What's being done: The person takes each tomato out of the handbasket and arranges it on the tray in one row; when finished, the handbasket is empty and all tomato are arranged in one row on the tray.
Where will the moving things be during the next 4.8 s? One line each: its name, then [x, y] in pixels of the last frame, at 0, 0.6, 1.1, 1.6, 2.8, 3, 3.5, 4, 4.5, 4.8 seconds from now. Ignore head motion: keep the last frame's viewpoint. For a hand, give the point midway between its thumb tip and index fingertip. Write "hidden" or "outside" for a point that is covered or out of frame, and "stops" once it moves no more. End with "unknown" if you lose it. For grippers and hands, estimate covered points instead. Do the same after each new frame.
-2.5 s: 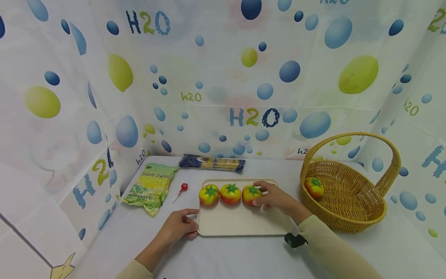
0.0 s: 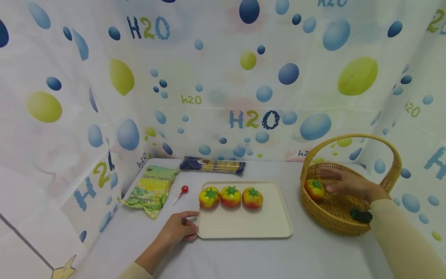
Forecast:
red-yellow tomato with green top: [314, 189] [314, 189] [314, 189] [316, 184] [327, 178] [323, 178] [306, 178] [288, 183] [277, 188] [274, 190]
right hand: [316, 178] [313, 187] [311, 188] [314, 181] [324, 175] [320, 175] [304, 175] [284, 180] [273, 185] [270, 188]

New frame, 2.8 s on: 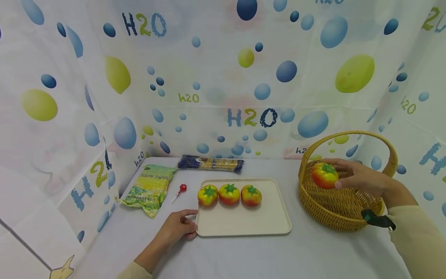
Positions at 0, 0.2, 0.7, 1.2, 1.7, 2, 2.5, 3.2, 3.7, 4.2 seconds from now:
red-yellow tomato with green top: [325, 175] [321, 175] [305, 175] [286, 180] [275, 185] [272, 188] [271, 192] [270, 195] [270, 195] hidden
right hand: [322, 172] [318, 172] [302, 173] [283, 178] [272, 183] [269, 186] [266, 191] stops

